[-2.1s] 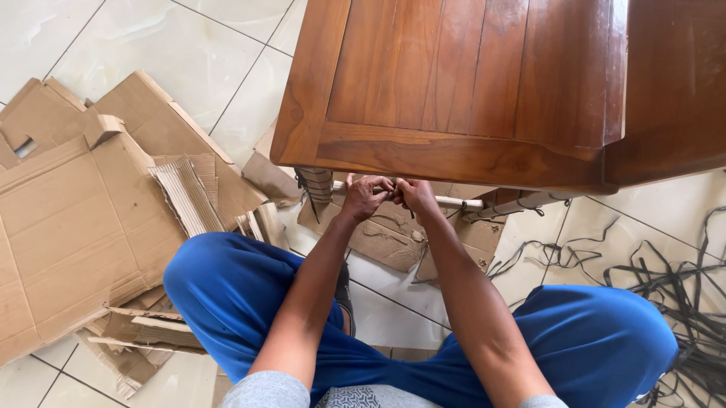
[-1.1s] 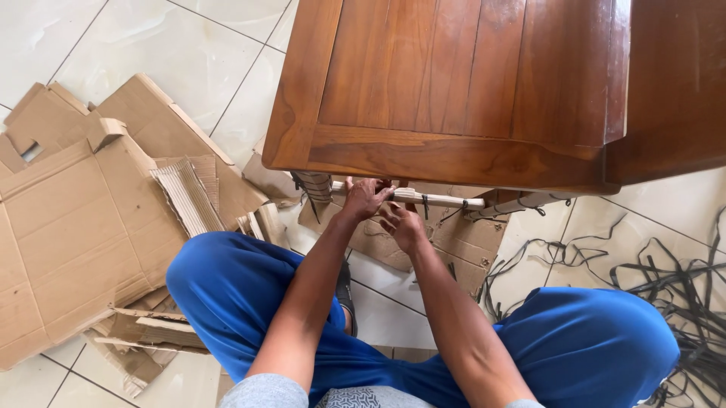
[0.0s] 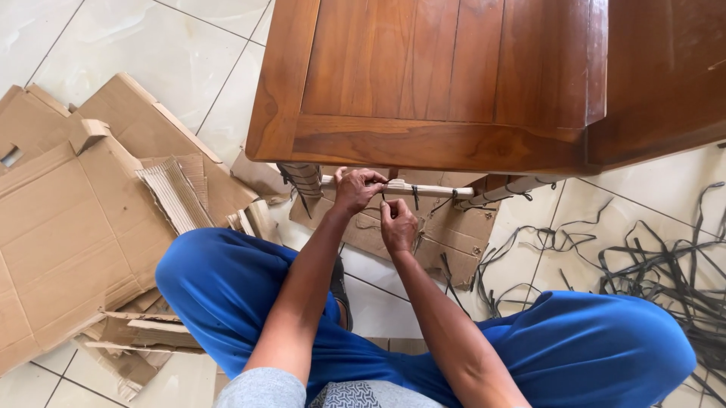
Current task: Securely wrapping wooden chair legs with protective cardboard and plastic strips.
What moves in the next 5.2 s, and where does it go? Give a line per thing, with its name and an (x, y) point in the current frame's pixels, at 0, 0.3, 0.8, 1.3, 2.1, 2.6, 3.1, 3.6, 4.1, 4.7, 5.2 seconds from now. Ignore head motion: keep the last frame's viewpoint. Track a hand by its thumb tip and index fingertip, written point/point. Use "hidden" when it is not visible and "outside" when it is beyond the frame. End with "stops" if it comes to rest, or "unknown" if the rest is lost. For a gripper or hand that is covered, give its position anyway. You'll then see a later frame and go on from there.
left hand: (383, 187)/(385, 183) (384, 190)/(387, 185) (383, 191)/(386, 188) (383, 192)/(385, 187) (381, 184)/(385, 180) (383, 181)/(382, 181) (375, 173)/(374, 174) (379, 176)/(377, 177) (383, 188)/(381, 187) stops
right hand: (383, 205)/(384, 206) (387, 202)/(390, 204) (384, 195)/(381, 193) (390, 192)/(396, 191) (387, 193)/(384, 193) (387, 189)/(386, 188) (388, 203)/(387, 201) (387, 202)/(387, 199) (385, 193)/(385, 187) (385, 191)/(384, 188) (388, 190)/(391, 189)

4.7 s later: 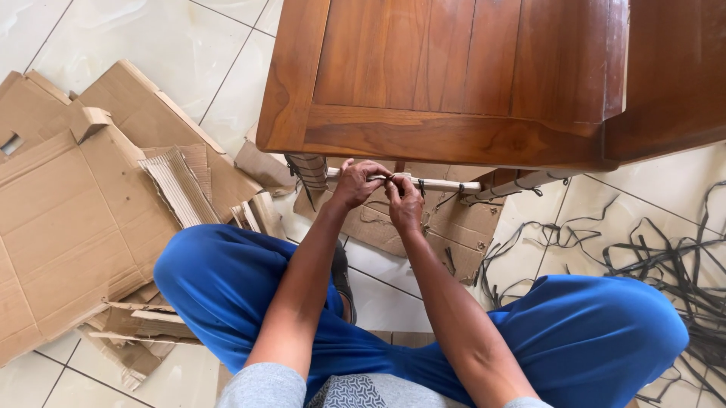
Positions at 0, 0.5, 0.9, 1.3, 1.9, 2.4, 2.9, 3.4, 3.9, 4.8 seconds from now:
left hand: (383, 181)/(390, 175) (384, 180)/(386, 176) (383, 179)/(386, 176) (384, 180)/(386, 177) (383, 179)/(384, 175) (383, 181)/(385, 179) (382, 179)/(384, 179) (382, 177)/(384, 177) (389, 180)/(384, 174) (421, 198)/(419, 183)
right hand: (390, 183)/(388, 181) (392, 182)/(395, 181) (391, 183)/(391, 177) (389, 184)/(390, 178) (386, 185)/(385, 181) (387, 186)/(389, 181) (384, 186)/(387, 183) (388, 192)/(388, 195) (383, 210)/(383, 211) (431, 249)/(432, 246)

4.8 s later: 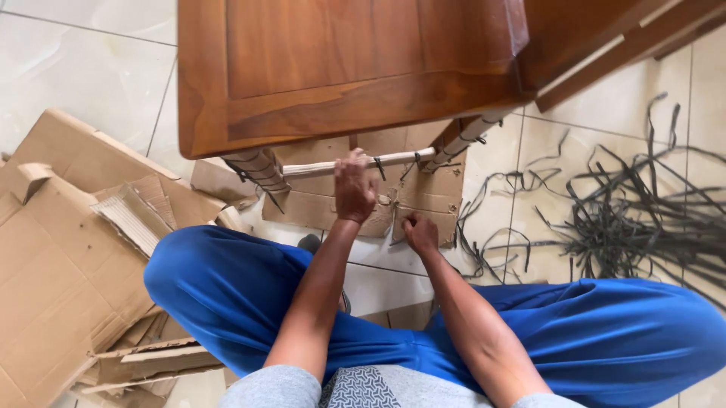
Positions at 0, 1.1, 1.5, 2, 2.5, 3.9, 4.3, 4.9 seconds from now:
black plastic strip: hidden (463, 222) (450, 203) (420, 203) (393, 192) (389, 189) (395, 193) (401, 202)
left hand: (377, 174)/(371, 159) (407, 234)/(406, 232) (415, 221)/(414, 219) (420, 197)/(417, 192) (367, 168)/(369, 172) (398, 197)/(396, 194) (403, 202)/(403, 192) (405, 213)/(403, 207)
right hand: (404, 222)/(404, 219) (457, 232)/(456, 223) (449, 207)/(455, 201) (422, 207)/(424, 202) (421, 206)/(423, 213) (417, 204)/(411, 206) (406, 211)/(404, 206) (411, 201)/(410, 201)

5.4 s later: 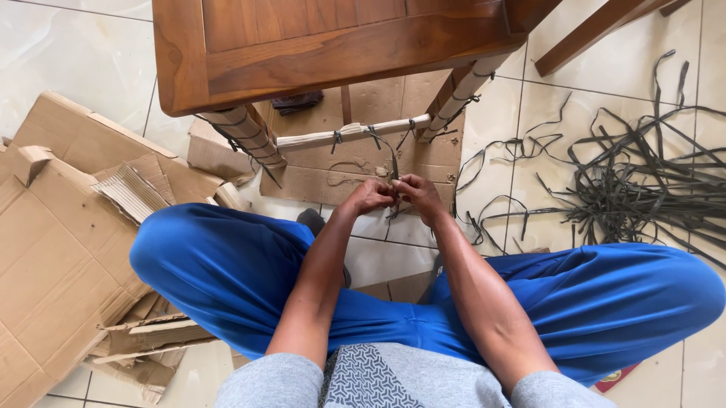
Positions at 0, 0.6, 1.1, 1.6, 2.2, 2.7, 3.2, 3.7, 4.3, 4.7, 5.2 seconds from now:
black plastic strip: (395, 181) (393, 189) (378, 177) (332, 168) (312, 159) (304, 166) (302, 156) (287, 150) (287, 129) (283, 127) (282, 143)
left hand: (393, 204)/(396, 200) (394, 183)/(392, 180) (375, 174)/(374, 171) (313, 153)/(312, 151) (294, 139)/(294, 129) (294, 123)/(290, 133) (289, 120)/(286, 124) (279, 134)/(278, 131) (282, 135)/(281, 137) (281, 135)/(277, 134) (274, 128)/(272, 131)
right hand: (391, 183)/(393, 182) (389, 195)/(392, 194) (379, 182)/(381, 182) (340, 172)/(344, 177) (316, 158)/(319, 161) (297, 150)/(302, 148) (299, 151)/(301, 150) (288, 155)/(287, 153) (284, 115)/(290, 125) (283, 119)/(288, 127) (293, 165)/(294, 160)

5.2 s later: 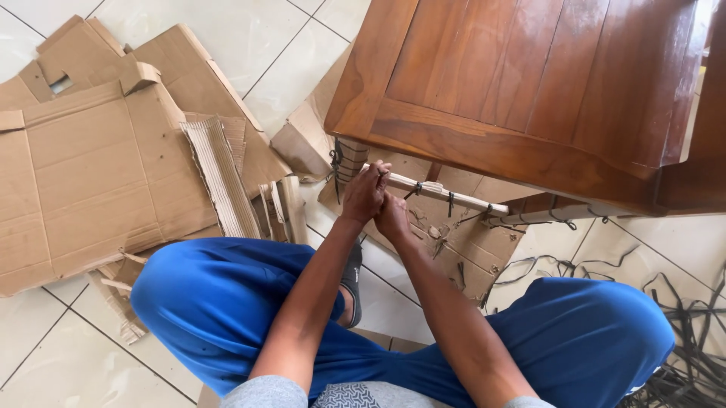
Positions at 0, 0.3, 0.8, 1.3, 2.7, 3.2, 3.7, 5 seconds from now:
right hand: (375, 205)/(378, 201) (377, 203)/(380, 192) (387, 205)/(384, 188) (386, 189)/(388, 188) (383, 184)/(386, 182) (389, 179)/(385, 181) (389, 181)/(391, 178) (393, 189)/(392, 182)

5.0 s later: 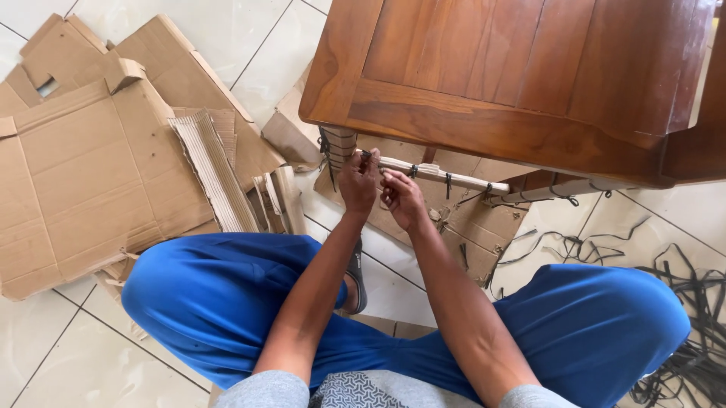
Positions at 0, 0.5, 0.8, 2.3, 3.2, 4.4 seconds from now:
left hand: (378, 153)/(375, 159) (381, 159)/(379, 161) (372, 168)/(383, 155) (377, 164)/(380, 160) (373, 165)/(374, 161) (374, 156)/(373, 157)

